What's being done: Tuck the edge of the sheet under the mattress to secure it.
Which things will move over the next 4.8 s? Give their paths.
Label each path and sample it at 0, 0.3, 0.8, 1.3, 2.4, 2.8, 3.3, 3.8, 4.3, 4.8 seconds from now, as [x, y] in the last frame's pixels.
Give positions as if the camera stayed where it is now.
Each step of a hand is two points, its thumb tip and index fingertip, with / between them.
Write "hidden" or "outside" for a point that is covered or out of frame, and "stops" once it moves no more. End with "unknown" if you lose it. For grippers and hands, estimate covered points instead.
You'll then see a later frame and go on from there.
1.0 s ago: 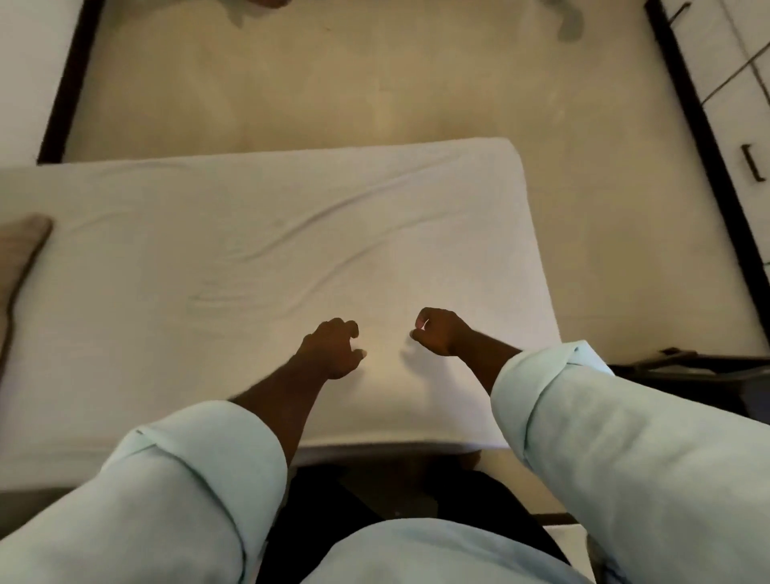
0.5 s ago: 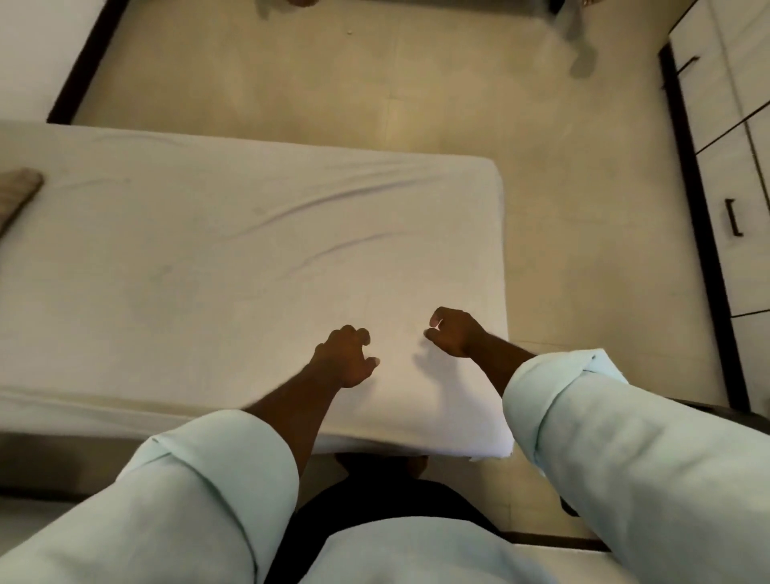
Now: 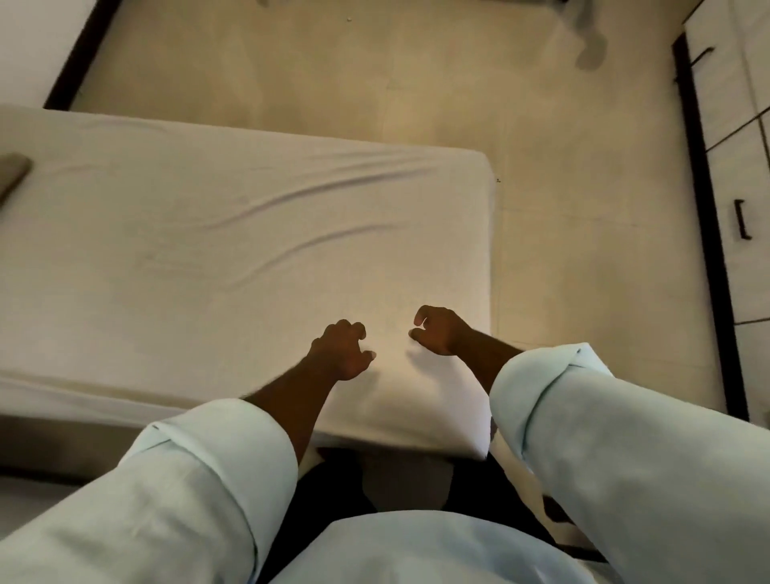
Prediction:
white bed sheet: [174, 263] [174, 263] [174, 263] [174, 263] [174, 263] [174, 263] [174, 263] [288, 176] [268, 187] [267, 182]
left hand: [374, 351]/[362, 336] [432, 345]/[412, 334] [485, 320]/[461, 312] [479, 285]/[457, 288] [466, 186]/[450, 198] [459, 148]/[452, 157] [454, 132]/[446, 144] [440, 140]/[424, 163] [423, 144]/[421, 173] [390, 136]/[385, 151]
right hand: [411, 332]/[418, 327] [459, 312]/[461, 305] [496, 282]/[496, 273] [484, 247]/[479, 241] [445, 156]/[436, 154] [435, 136]/[431, 134] [422, 132]/[410, 137] [411, 135]/[394, 154] [393, 123]/[390, 147] [348, 136]/[345, 145]

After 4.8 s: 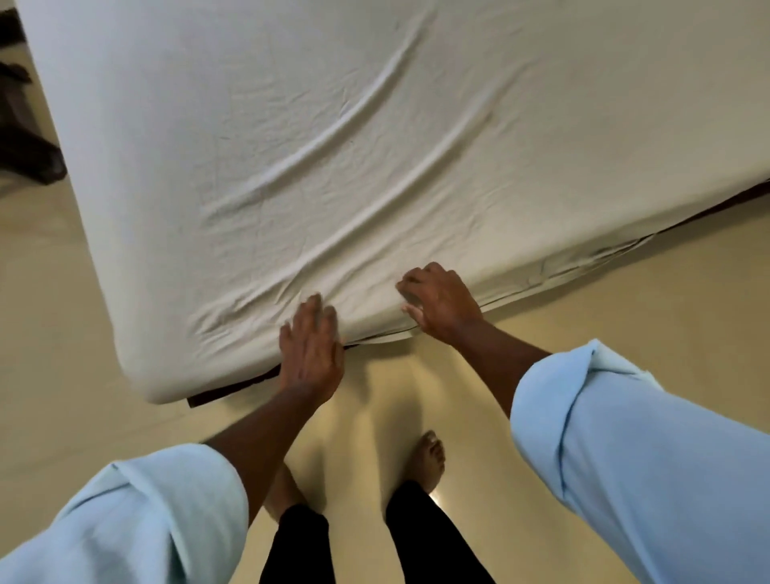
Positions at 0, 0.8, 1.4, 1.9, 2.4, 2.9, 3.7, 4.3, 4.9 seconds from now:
white bed sheet: [445, 54] [416, 51] [451, 79] [471, 90] [475, 79] [478, 74] [522, 88] [498, 111] [503, 117]
left hand: [335, 343]/[329, 309] [358, 339]/[368, 340] [428, 314]/[418, 302] [432, 300]/[432, 306] [432, 302]/[429, 309] [466, 303]/[454, 302] [546, 297]/[524, 267] [536, 293]/[510, 270] [523, 274]/[510, 272]
right hand: [408, 309]/[404, 291] [421, 326]/[414, 327] [502, 257]/[491, 281] [510, 276]/[504, 292] [513, 289]/[510, 304] [576, 265]/[562, 268] [583, 254]/[581, 264] [550, 271]/[559, 249] [580, 255]/[566, 252]

